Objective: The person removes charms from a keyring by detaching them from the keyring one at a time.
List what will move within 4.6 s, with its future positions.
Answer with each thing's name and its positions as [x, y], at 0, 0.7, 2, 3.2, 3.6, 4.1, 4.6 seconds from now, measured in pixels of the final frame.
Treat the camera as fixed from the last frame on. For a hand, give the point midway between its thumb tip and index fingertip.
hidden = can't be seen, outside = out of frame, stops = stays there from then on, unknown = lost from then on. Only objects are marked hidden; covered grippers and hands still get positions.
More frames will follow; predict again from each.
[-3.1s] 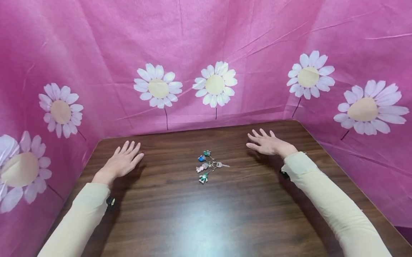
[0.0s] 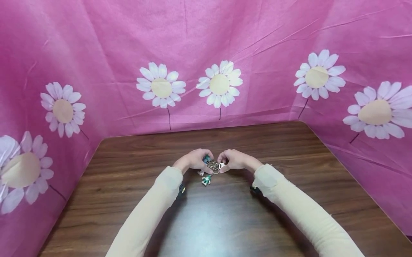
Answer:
keyring with key and character charms: [212, 170] [211, 170] [213, 176] [212, 179] stops
small green charm with ring: [207, 159] [206, 163] hidden [204, 182] [203, 186] stops
left hand: [216, 168] [215, 172] [220, 171] [210, 175] stops

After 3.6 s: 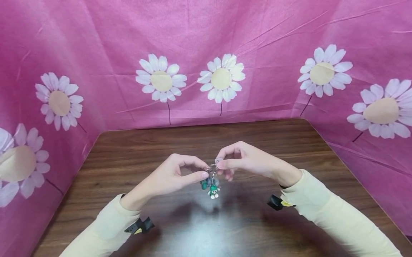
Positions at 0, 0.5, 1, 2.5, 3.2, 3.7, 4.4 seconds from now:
small green charm with ring: [204, 184] [205, 183] [204, 184] [204, 179] [200, 184] [197, 187] [195, 183]

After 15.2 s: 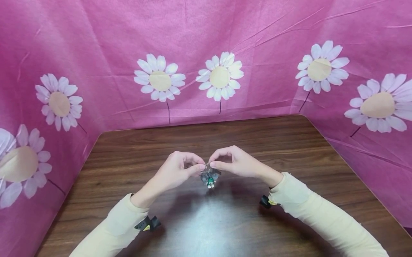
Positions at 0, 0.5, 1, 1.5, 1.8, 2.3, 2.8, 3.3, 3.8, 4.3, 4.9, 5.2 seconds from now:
keyring with key and character charms: [210, 176] [210, 175] [213, 179] [216, 183] [210, 178] [212, 175] [214, 174] stops
small green charm with ring: [203, 176] [201, 175] [204, 178] [208, 185] [203, 179] [205, 176] [206, 175] [205, 178] [193, 177] [173, 168] [163, 165] [159, 160]
left hand: [208, 169] [208, 167] [210, 170] [211, 173] [209, 169] [207, 168] [209, 166] [208, 168] [197, 168] [174, 157] [159, 157] [154, 156]

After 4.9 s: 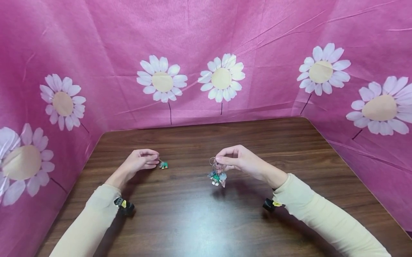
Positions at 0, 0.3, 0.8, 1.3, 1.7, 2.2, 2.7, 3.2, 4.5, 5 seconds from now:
keyring with key and character charms: [217, 173] [217, 173] [218, 174] [218, 174] [216, 174] [212, 170] [212, 171] [210, 172] stops
small green charm with ring: [164, 165] [161, 160] [156, 159] stops
left hand: [160, 157] [155, 157] [148, 157] [147, 158] [153, 153] [209, 167] [215, 167] [212, 167] [212, 165] [211, 163]

